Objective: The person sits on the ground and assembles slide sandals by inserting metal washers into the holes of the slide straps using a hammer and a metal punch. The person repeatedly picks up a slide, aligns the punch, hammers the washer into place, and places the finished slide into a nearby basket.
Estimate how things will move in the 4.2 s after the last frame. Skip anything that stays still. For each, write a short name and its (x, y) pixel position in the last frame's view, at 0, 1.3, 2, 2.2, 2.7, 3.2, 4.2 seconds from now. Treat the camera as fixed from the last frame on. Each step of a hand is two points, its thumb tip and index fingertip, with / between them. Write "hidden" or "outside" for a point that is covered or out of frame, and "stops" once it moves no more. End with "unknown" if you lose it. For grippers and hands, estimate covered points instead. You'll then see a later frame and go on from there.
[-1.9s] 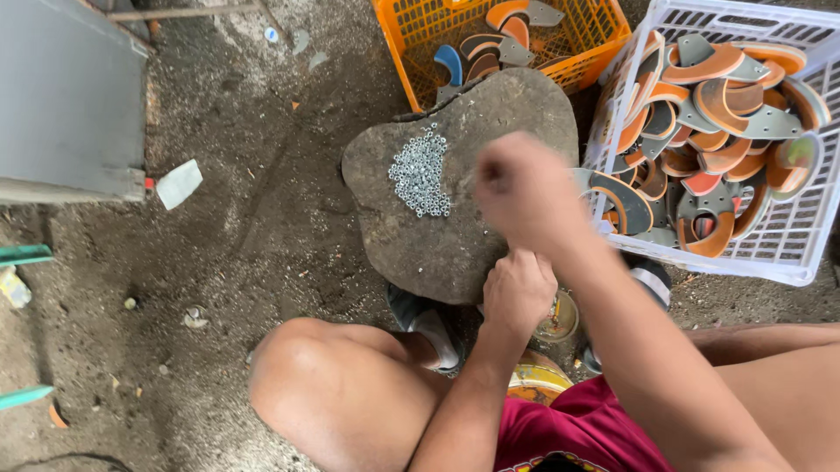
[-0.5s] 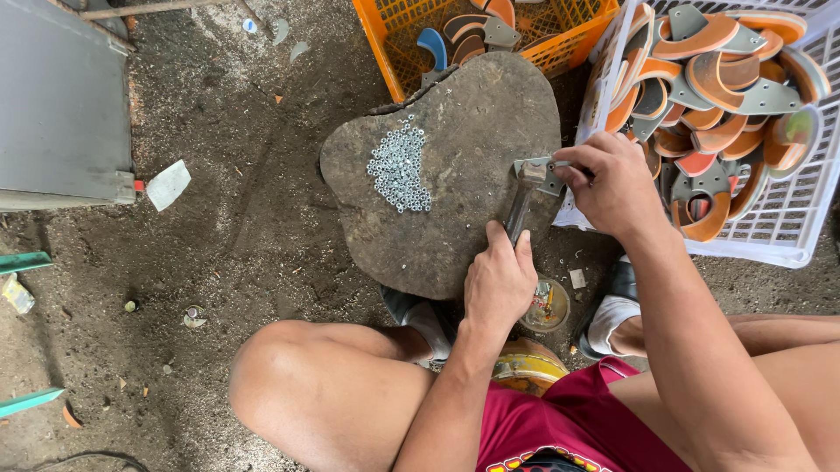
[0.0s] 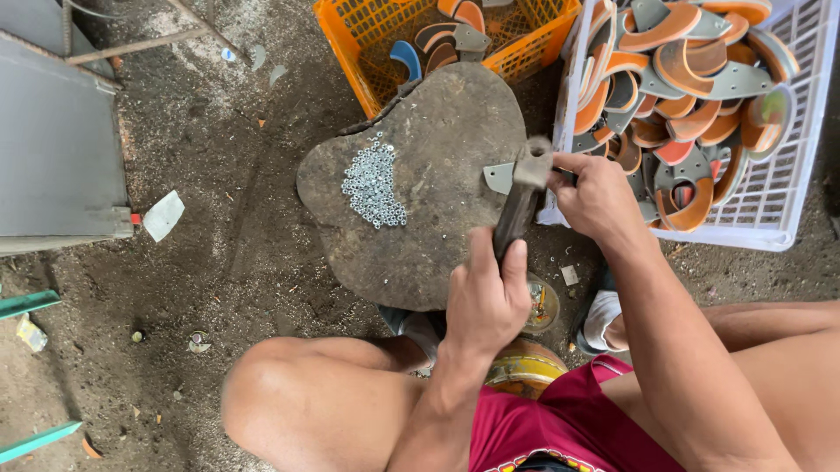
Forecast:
metal hammer: (521, 197) (502, 215) (508, 205) (504, 204) (502, 198) (498, 211) (496, 211)
curved dark strap with metal plate: (541, 178) (529, 191) (529, 191) (529, 191) (529, 191) (522, 178) (533, 177)
left hand: (519, 248)/(503, 243) (507, 244)/(485, 246) (521, 262)/(512, 232) (519, 256)/(508, 239) (521, 261)/(503, 233) (503, 240)/(473, 237) (502, 240)/(478, 242)
right hand: (550, 181)/(543, 158) (498, 177)/(497, 165) (411, 210)/(410, 208) (411, 212)/(411, 209) (420, 220)/(414, 213) (538, 194)/(527, 185) (551, 182)/(553, 164)

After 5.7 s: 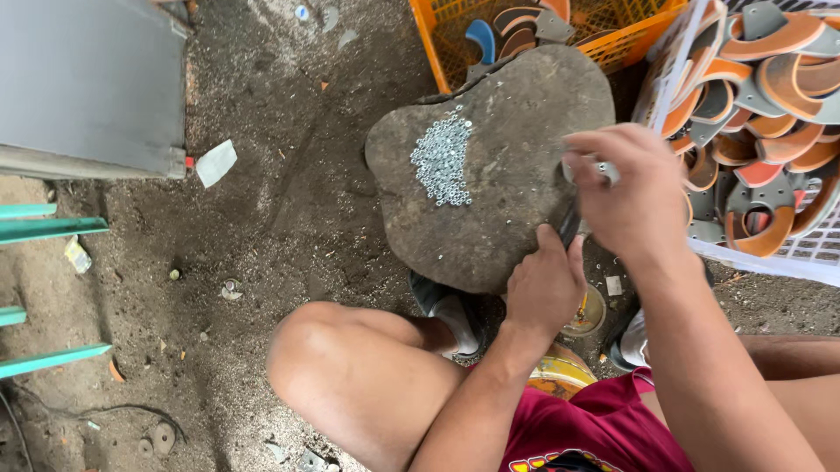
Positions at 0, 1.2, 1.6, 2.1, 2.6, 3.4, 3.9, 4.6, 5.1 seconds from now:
metal hammer: (572, 220) (583, 210) (582, 210) (582, 214) (577, 200) (555, 197) (535, 226) stops
curved dark strap with metal plate: (606, 172) (606, 172) (606, 172) (606, 172) (627, 175) (608, 177) (646, 47) (564, 32) (564, 32)
curved dark strap with metal plate: hidden hidden hidden hidden hidden (727, 226) (727, 226) (653, 229) (663, 227)
left hand: (578, 243)/(551, 244) (579, 243)/(551, 249) (577, 244)/(554, 250) (577, 245)/(550, 245) (577, 238)/(557, 241) (557, 223)/(532, 221) (542, 251)/(528, 257) (545, 251)/(517, 248) (547, 249)/(517, 244)
right hand: (571, 164)/(574, 153) (581, 165)/(576, 158) (579, 165)/(577, 157) (586, 159)/(580, 147) (611, 179)/(626, 186) (607, 177)/(624, 174) (730, 32)/(739, 0) (663, 208)/(641, 192) (670, 219)/(679, 211)

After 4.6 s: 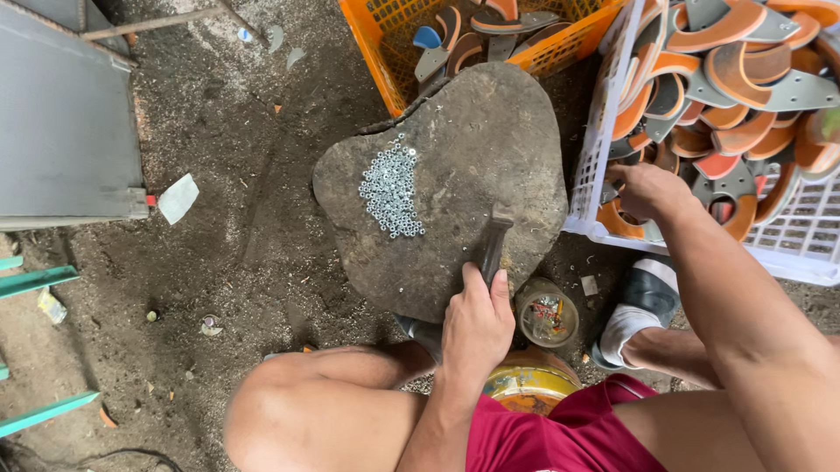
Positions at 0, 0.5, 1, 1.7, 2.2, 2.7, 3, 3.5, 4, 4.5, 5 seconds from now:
metal hammer: (493, 245) (495, 242) (487, 238) (512, 235) (520, 222) (513, 232) (511, 234) (511, 234) (511, 233) (527, 224) (515, 215)
curved dark strap with metal plate: (625, 220) (633, 219) (580, 182) (496, 250) (496, 250) (545, 212) (551, 207) (550, 205) (567, 201) (573, 201) (577, 198)
left hand: (501, 273)/(477, 267) (503, 270)/(476, 263) (500, 267)/(491, 273) (518, 267)/(497, 264) (534, 290)/(525, 256) (517, 266)/(490, 257) (517, 266)/(492, 260) (518, 266)/(493, 261) (516, 265)/(497, 267) (531, 247)/(512, 245) (522, 247)/(506, 248)
right hand: (633, 198)/(611, 182) (641, 210)/(650, 200) (605, 177)/(587, 156) (488, 199)/(485, 191) (417, 232)/(424, 230) (566, 194)/(565, 185) (560, 194)/(557, 183) (557, 196)/(551, 184) (576, 206)/(574, 176) (577, 207)/(576, 177) (583, 205)/(579, 174)

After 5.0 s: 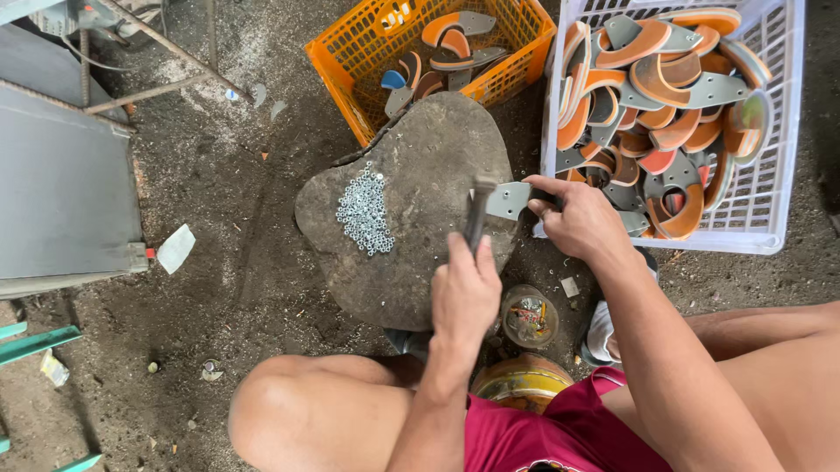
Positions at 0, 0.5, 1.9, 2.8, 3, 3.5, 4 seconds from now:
metal hammer: (476, 216) (481, 247) (474, 233) (479, 229) (484, 278) (484, 256) (486, 241)
curved dark strap with metal plate: (528, 197) (496, 218) (512, 197) (514, 196) (514, 195) (513, 197) (519, 200)
left hand: (485, 243)/(473, 248) (490, 265)/(468, 264) (482, 261)/(462, 265) (484, 265)/(471, 268) (501, 311)/(497, 303) (490, 284)/(477, 275) (489, 270)/(471, 272)
right hand: (535, 203)/(529, 177) (469, 225)/(464, 208) (513, 219)/(508, 209) (529, 214)/(521, 177) (537, 214)/(521, 175) (528, 211)/(520, 179) (536, 219)/(532, 185)

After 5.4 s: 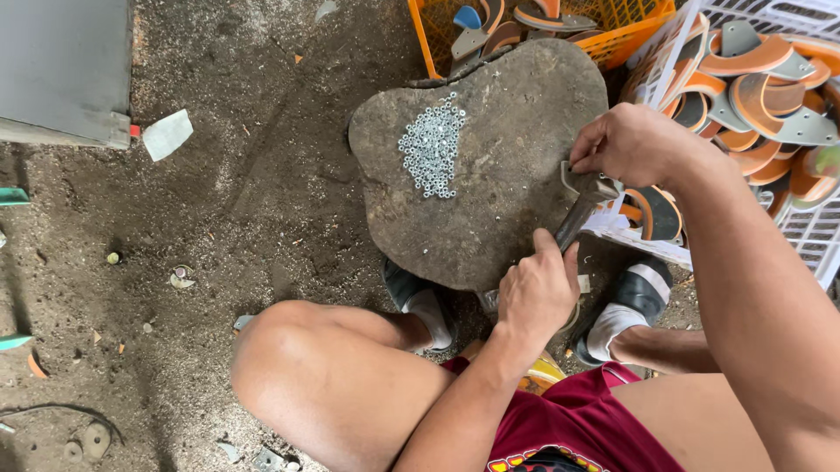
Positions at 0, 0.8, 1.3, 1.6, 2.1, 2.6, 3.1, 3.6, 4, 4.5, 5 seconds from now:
metal hammer: (580, 214) (575, 219) (601, 196) (577, 197) (561, 205) (534, 221) (530, 220) (532, 217) (531, 222) (540, 219) (541, 213)
curved dark strap with metal plate: (638, 199) (638, 199) (633, 181) (642, 184) (638, 184) hidden hidden hidden hidden hidden hidden
curved orange strap with metal plate: hidden hidden hidden hidden hidden (686, 212) (623, 219) (615, 221) (621, 223) (696, 203) (734, 162)
left hand: (574, 246)/(546, 252) (572, 249)/(544, 254) (596, 258)/(573, 245) (577, 233)/(551, 231) (564, 238)/(540, 232) (543, 248)/(518, 244) stops
right hand: (582, 171)/(578, 160) (606, 173)/(614, 167) (599, 188)/(620, 183) (603, 185)/(622, 188) (603, 191)/(620, 196) (771, 11)/(751, 15) (623, 220)/(633, 196) (616, 217)/(628, 222) (616, 202)/(634, 239) (708, 173)/(703, 184) (695, 144)/(702, 136)

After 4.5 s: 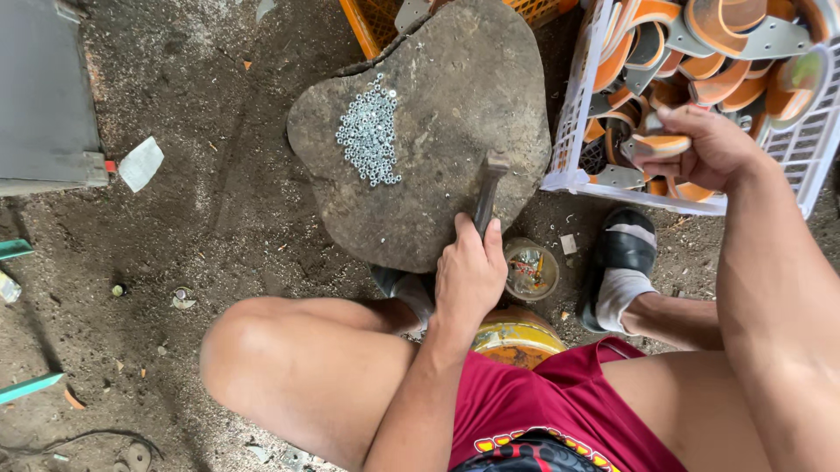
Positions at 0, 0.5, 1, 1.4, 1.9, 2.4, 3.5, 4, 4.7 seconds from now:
metal hammer: (488, 190) (487, 184) (493, 194) (488, 188) (488, 182) (500, 167) (495, 167) (494, 167) (511, 146)
curved orange strap with metal plate: (659, 147) (685, 96) (678, 62) (664, 64) (583, 116) (563, 132) (555, 131) (555, 129) (565, 129)
left hand: (492, 223)/(469, 222) (491, 218)/(470, 220) (502, 226)/(478, 231) (498, 218)/(477, 226) (494, 218)/(483, 226) (504, 198)/(488, 204) (501, 201)/(484, 207) (500, 197)/(484, 207) (526, 231)/(511, 224)
right hand: (669, 112)/(667, 125) (647, 84)/(655, 74) (675, 65)/(685, 51) (665, 62)/(667, 53) (588, 113)/(590, 104) (563, 138)/(567, 123) (561, 145)/(559, 122) (559, 143)/(556, 112) (400, 184)/(396, 175)

